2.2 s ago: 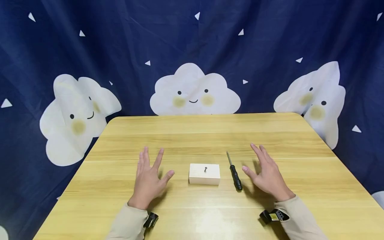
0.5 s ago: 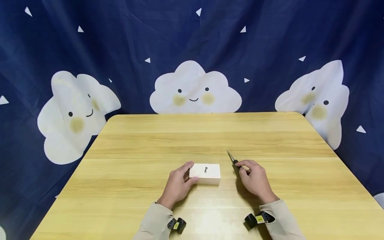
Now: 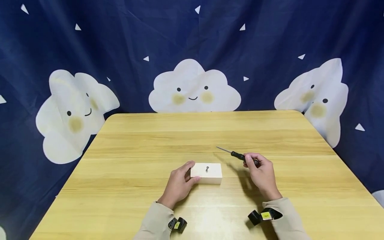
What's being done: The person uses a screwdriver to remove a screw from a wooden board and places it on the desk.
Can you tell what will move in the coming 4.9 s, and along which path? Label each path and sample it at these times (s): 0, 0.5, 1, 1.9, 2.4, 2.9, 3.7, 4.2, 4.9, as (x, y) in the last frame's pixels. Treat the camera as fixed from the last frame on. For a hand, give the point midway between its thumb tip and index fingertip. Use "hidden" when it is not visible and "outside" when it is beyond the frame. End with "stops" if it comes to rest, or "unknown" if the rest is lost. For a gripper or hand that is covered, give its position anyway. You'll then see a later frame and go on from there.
black-handled screwdriver: (236, 155) (245, 152) (243, 152) (228, 150) (224, 148) (213, 144) stops
right hand: (244, 156) (253, 151) (255, 143) (237, 139) (230, 138) (215, 133) (211, 134) stops

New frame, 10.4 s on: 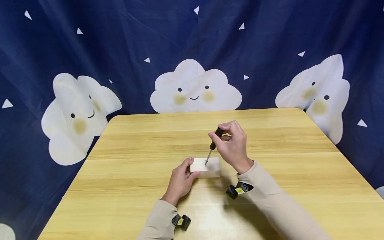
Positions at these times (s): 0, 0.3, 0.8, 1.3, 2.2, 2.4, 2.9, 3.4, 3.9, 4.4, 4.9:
right hand: (213, 132) (211, 130) (209, 128) (208, 127) (211, 127) (213, 125) (209, 127) (206, 130) (209, 127) stops

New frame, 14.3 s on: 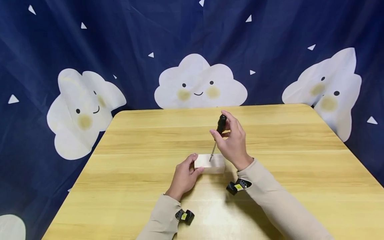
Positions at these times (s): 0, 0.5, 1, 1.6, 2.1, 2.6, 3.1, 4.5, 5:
black-handled screwdriver: (218, 135) (217, 134) (218, 134) (224, 134) (232, 132) (240, 137) (242, 143) stops
small metal screw: (211, 158) (210, 158) (210, 157) (210, 157) (210, 157) (210, 157) (211, 157) (194, 154) (180, 154)
left hand: (199, 162) (199, 161) (199, 162) (200, 162) (201, 162) (208, 151) (214, 154) (195, 151) (179, 154)
right hand: (216, 121) (217, 120) (220, 119) (223, 119) (233, 119) (244, 126) (245, 134) (245, 136) (245, 141)

